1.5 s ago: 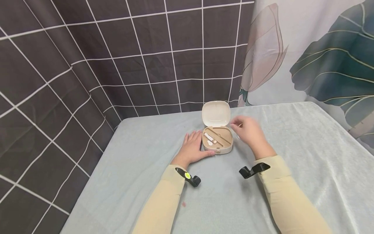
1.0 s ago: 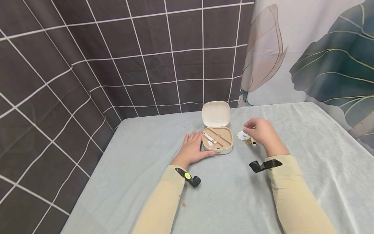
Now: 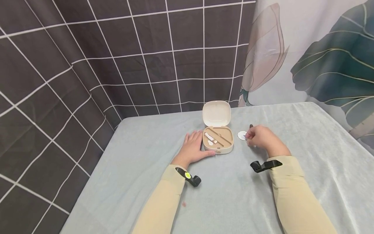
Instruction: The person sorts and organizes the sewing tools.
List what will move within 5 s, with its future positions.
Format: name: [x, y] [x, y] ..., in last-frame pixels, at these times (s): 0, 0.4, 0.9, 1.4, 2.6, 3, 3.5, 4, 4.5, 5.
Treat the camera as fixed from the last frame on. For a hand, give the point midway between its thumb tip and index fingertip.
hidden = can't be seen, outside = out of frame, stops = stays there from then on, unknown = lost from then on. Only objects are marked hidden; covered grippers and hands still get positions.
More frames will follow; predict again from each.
small gold needle threader: [245, 139] [242, 137] [237, 134] [228, 137] [217, 143] stops
right hand: [251, 143] [249, 138] [239, 135] [230, 138] [220, 145] [220, 145] [240, 125] [257, 127] [257, 137] [257, 136]

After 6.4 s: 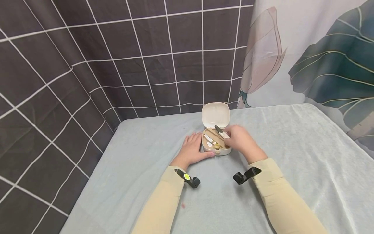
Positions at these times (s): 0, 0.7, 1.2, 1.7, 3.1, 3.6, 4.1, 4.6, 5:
white thread snips with dark cap: [223, 133] [217, 137] stops
round white needle case: [243, 136] [243, 136] [243, 136] [243, 136] [242, 136] [241, 136] [239, 132] [234, 131] [226, 133]
right hand: [228, 139] [223, 139] [222, 140] [221, 139] [244, 134] [244, 136] [241, 132] [235, 131] [227, 133]

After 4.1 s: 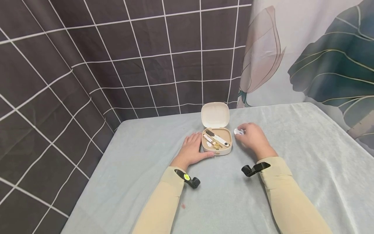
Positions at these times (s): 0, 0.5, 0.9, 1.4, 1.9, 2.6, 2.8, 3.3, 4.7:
round white needle case: [238, 132] [233, 131] [225, 133] stops
right hand: [241, 132] [234, 131] [226, 132] [223, 134] [224, 134] [225, 132] [228, 130] [236, 114] [233, 107]

